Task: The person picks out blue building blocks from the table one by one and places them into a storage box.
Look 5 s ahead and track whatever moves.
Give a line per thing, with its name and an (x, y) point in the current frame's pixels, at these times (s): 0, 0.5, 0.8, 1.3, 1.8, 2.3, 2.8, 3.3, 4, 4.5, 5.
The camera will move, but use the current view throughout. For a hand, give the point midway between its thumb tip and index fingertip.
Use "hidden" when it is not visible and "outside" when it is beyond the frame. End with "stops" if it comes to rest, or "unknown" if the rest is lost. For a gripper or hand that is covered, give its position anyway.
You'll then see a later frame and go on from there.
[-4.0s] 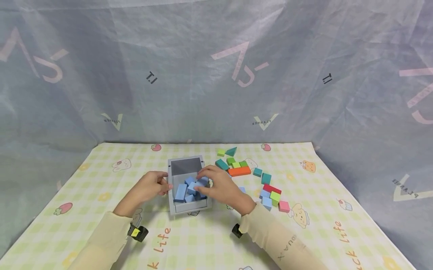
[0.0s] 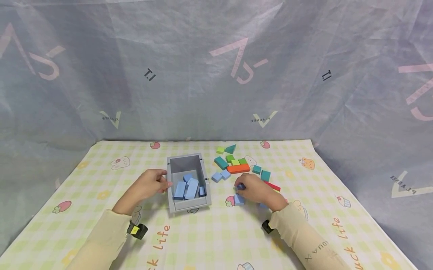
light blue cube block: (240, 187) (246, 177) (246, 170) (218, 168) (201, 178) (192, 182) stops
right hand: (237, 189) (242, 179) (241, 173) (214, 170) (196, 179) (191, 186) (191, 186) (201, 182) (248, 179) (259, 197) (261, 203)

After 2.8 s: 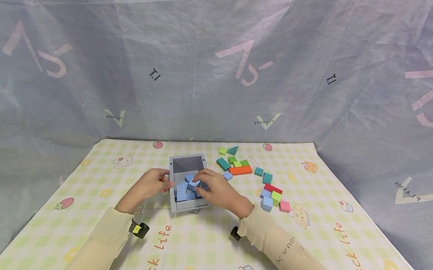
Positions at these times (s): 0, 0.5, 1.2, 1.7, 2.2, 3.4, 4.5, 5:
light blue cube block: (267, 204) (267, 204) (267, 204) (267, 204) (266, 202) (265, 199) (201, 179) (192, 179)
right hand: (194, 187) (204, 183) (251, 181) (261, 199) (263, 205) (265, 198) (200, 180) (197, 182)

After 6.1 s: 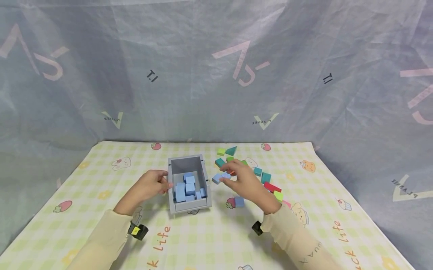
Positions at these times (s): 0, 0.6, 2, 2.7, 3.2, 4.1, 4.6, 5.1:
light blue cube block: (264, 194) (264, 194) hidden (263, 184) (239, 172) (190, 183) (177, 176) (177, 176)
right hand: (220, 177) (250, 181) (262, 195) (261, 186) (236, 173) (197, 183) (198, 184) (203, 184)

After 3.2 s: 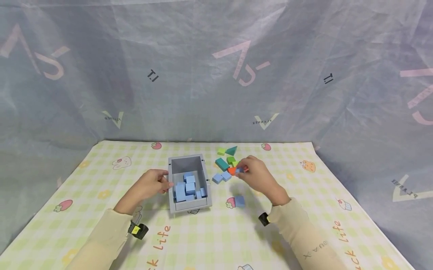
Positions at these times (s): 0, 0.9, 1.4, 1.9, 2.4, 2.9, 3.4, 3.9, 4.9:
light blue cube block: (239, 172) (190, 182) (178, 176) stops
right hand: (236, 173) (197, 183) (198, 184) (203, 183) (212, 180) (230, 185) (235, 196) (234, 202) (239, 199)

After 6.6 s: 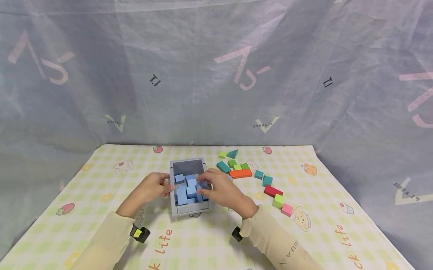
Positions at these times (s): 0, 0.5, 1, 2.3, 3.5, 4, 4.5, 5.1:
light blue cube block: (202, 186) (191, 199) stops
light blue cube block: (227, 179) (227, 179) (227, 179) (227, 179) (227, 182) (233, 178) (233, 164) (206, 177)
right hand: (197, 188) (197, 188) (199, 185) (227, 173) (225, 185) (231, 179) (231, 165) (204, 178)

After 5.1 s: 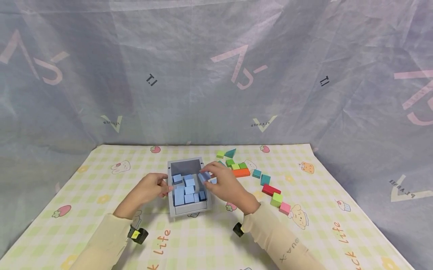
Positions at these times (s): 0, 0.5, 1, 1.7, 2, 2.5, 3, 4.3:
light blue cube block: (204, 177) (198, 188) (198, 192) stops
right hand: (202, 178) (195, 187) (195, 187) (200, 179) (210, 174) (215, 173) (212, 182) (221, 184)

